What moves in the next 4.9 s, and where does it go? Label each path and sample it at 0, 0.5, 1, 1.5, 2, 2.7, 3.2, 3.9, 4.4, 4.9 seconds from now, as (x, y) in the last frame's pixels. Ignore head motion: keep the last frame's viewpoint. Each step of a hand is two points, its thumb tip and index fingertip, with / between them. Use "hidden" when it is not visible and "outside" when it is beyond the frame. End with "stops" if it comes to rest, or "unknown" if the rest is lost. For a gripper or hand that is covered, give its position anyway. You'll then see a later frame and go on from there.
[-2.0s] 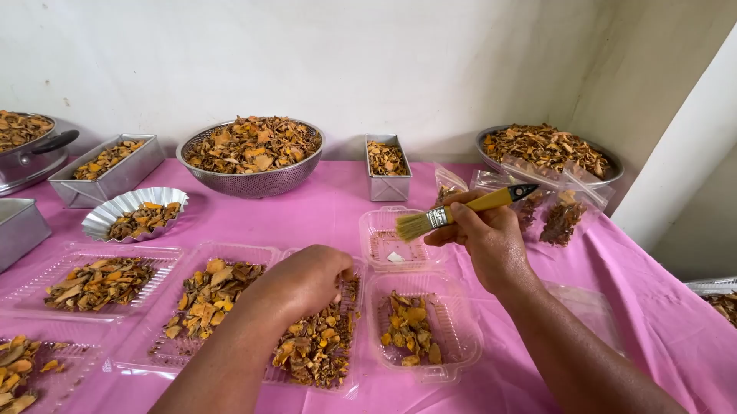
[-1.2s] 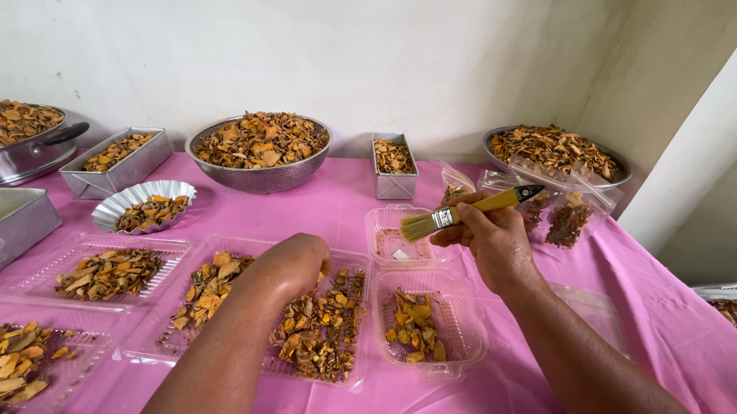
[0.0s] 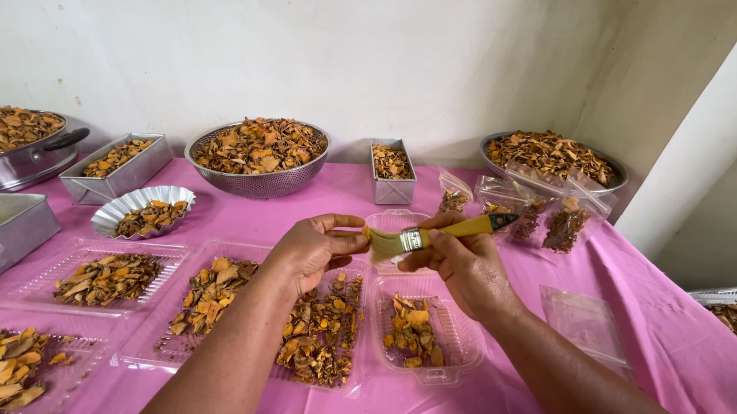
yellow-handled paintbrush: (444, 233) (441, 236) (480, 211) (470, 215) (467, 219) (465, 219) (447, 229) (450, 224) (472, 210) (470, 213)
small brown turmeric slice: hidden hidden hidden hidden hidden hidden (340, 261) (362, 256) (385, 266) hidden
left hand: (366, 243)/(361, 225) (372, 253)/(363, 226) (390, 292)/(413, 272) (358, 291)/(365, 287) (329, 326)/(330, 305) (341, 315)/(350, 300) (339, 267)/(344, 259) (364, 250)/(364, 240) (382, 273)/(389, 264) (383, 293)/(389, 295)
right hand: (432, 233)/(423, 225) (430, 234)/(419, 224) (470, 205)/(461, 195) (459, 210)/(450, 201) (454, 215)/(444, 205) (452, 215)/(441, 205) (435, 228)/(424, 219) (443, 221)/(434, 212) (466, 210)/(463, 202) (460, 210)/(451, 204)

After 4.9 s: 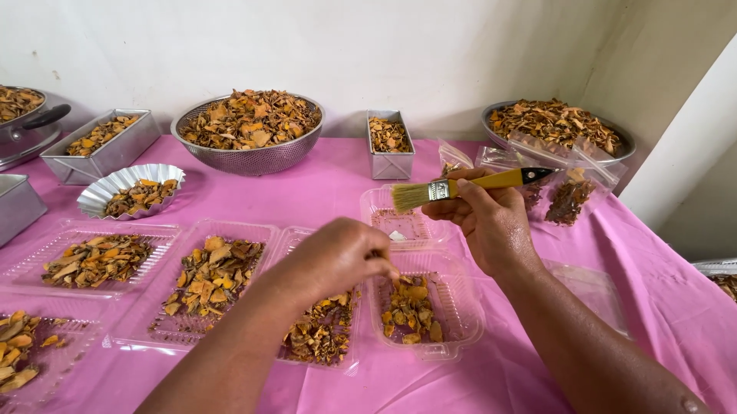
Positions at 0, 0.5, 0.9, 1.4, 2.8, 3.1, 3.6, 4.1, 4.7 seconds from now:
yellow-handled paintbrush: (471, 185) (467, 188) (464, 190) (434, 209) (480, 185) (465, 195) stops
small orange turmeric slice: hidden hidden hidden (353, 226) (413, 270) hidden hidden hidden hidden
small brown turmeric slice: hidden hidden hidden hidden hidden hidden hidden (312, 262) (329, 233)
left hand: (379, 270)/(386, 272) (344, 324)/(347, 294) (328, 271)/(335, 267) (357, 238)/(353, 210) (402, 273)/(419, 261) (390, 272)/(407, 267) (307, 307)/(323, 293) (310, 262)/(321, 264) (331, 237)/(341, 226)
right hand: (461, 182)/(451, 176) (456, 185)/(446, 178) (453, 187)/(442, 179) (421, 206)/(410, 195) (465, 185)/(458, 173) (448, 196)/(440, 184) stops

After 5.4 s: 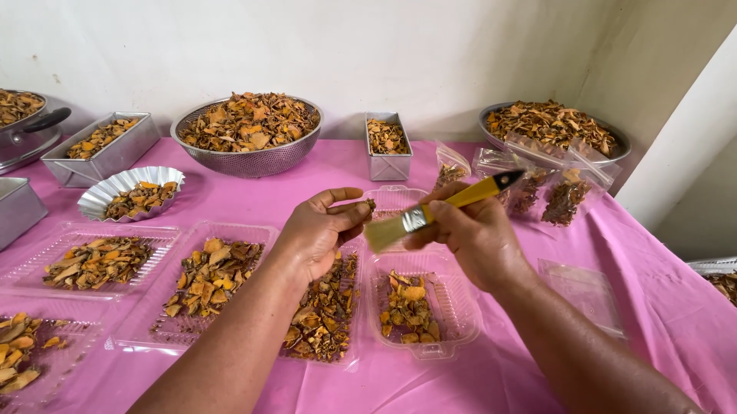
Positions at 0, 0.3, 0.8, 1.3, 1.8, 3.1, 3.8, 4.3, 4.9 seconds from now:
yellow-handled paintbrush: (444, 207) (474, 190) (483, 181) (473, 186) (472, 187) (472, 187) (454, 200) (441, 207) (429, 223)
small brown turmeric slice: (370, 205) (372, 204) (385, 217) hidden hidden hidden hidden hidden hidden
small brown turmeric slice: hidden hidden hidden hidden hidden hidden (318, 242) (359, 227) (358, 217)
left hand: (367, 211)/(358, 194) (370, 209)/(362, 197) (382, 227)/(376, 199) (392, 282)/(419, 273) (369, 266)/(379, 258) (316, 314)/(327, 287) (314, 244)/(336, 228) (355, 236)/(356, 186) (363, 230)/(338, 171)
right hand: (432, 206)/(423, 201) (462, 183)/(453, 171) (470, 175)/(462, 166) (457, 181)/(446, 175) (458, 183)/(447, 177) (458, 183)/(447, 178) (439, 198)/(427, 192) (427, 208)/(418, 198) (411, 225)/(405, 211)

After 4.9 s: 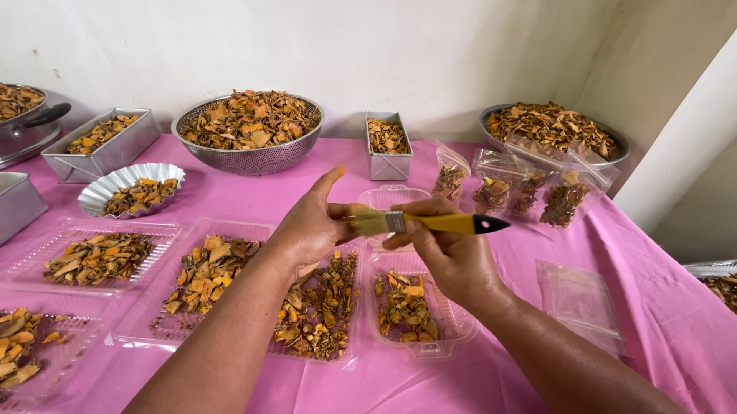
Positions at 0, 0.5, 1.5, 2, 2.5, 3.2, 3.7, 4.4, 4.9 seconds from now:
yellow-handled paintbrush: (428, 223) (452, 205) (415, 244) (414, 250) (418, 243) (420, 222) (398, 238) (432, 214) (441, 202)
rough brown turmeric chip: hidden hidden hidden hidden hidden (341, 236) (347, 213) (351, 213) (349, 226)
left hand: (363, 230)/(338, 172) (361, 234)/(328, 156) (393, 271)/(407, 255) (306, 306)/(318, 276) (320, 293)/(335, 271) (330, 248)/(335, 242) (345, 226)/(341, 215) (347, 224)/(345, 214) (351, 233)/(350, 220)
right hand: (410, 225)/(404, 211) (435, 203)/(429, 190) (409, 246)/(394, 242) (419, 261)/(401, 257) (427, 252)/(403, 249) (405, 220)/(390, 209) (396, 236)/(378, 238) (424, 209)/(407, 204) (437, 199)/(425, 192)

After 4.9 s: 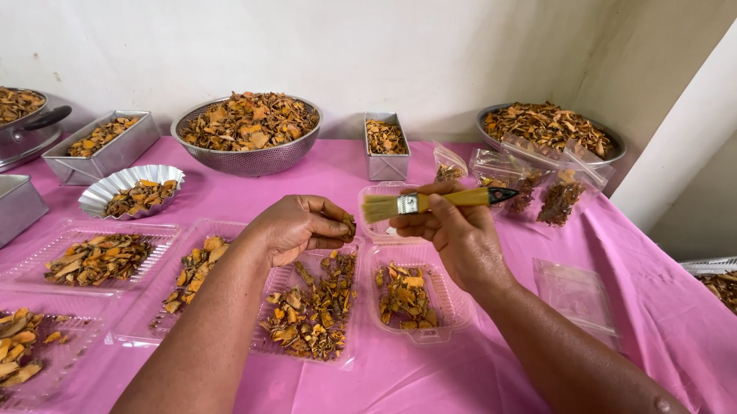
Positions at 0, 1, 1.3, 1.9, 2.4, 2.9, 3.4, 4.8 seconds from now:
yellow-handled paintbrush: (439, 201) (409, 223) (435, 202) (450, 196) (425, 211) (462, 187) (453, 194) (450, 197)
left hand: (350, 232)/(349, 219) (344, 224)/(342, 215) (344, 224)/(340, 214) (349, 230)/(349, 218) (339, 223)/(343, 212) (408, 301)/(410, 301) (317, 320)/(333, 273) (317, 276)/(337, 262)
right hand: (434, 198)/(422, 191) (404, 221)/(388, 220) (430, 199)/(419, 189) (444, 191)/(432, 183) (423, 204)/(412, 205) (456, 183)/(446, 181) (443, 190)/(437, 187) (440, 193)/(431, 189)

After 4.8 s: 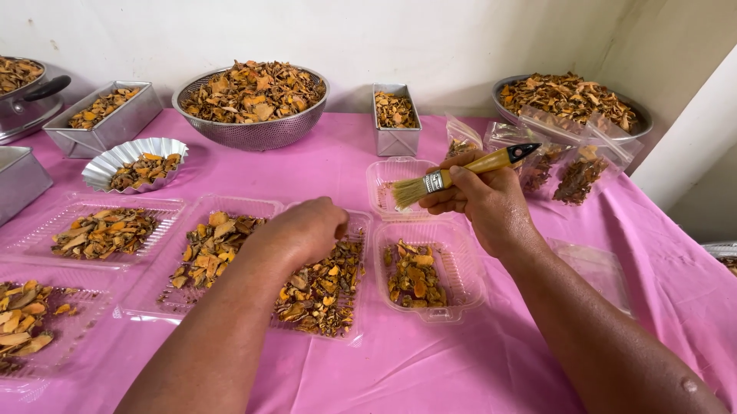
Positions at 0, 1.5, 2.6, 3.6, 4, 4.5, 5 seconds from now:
yellow-handled paintbrush: (464, 173) (466, 172) (446, 185) (432, 198) (421, 215) (431, 210) (437, 201)
long brown turmeric piece: hidden hidden (343, 209) (363, 218) (372, 222) (388, 213) (381, 198)
left hand: (322, 255)/(342, 240) (308, 250)/(327, 240) (338, 229)/(336, 217) (358, 237)/(350, 219) (363, 244)/(367, 224) (345, 232)/(354, 221) (374, 212)/(379, 205)
right hand: (453, 169)/(443, 164) (455, 168)/(445, 164) (433, 185)/(424, 179) (412, 201)/(408, 187) (395, 220)/(391, 211) (396, 214)/(400, 217) (407, 197)/(404, 191)

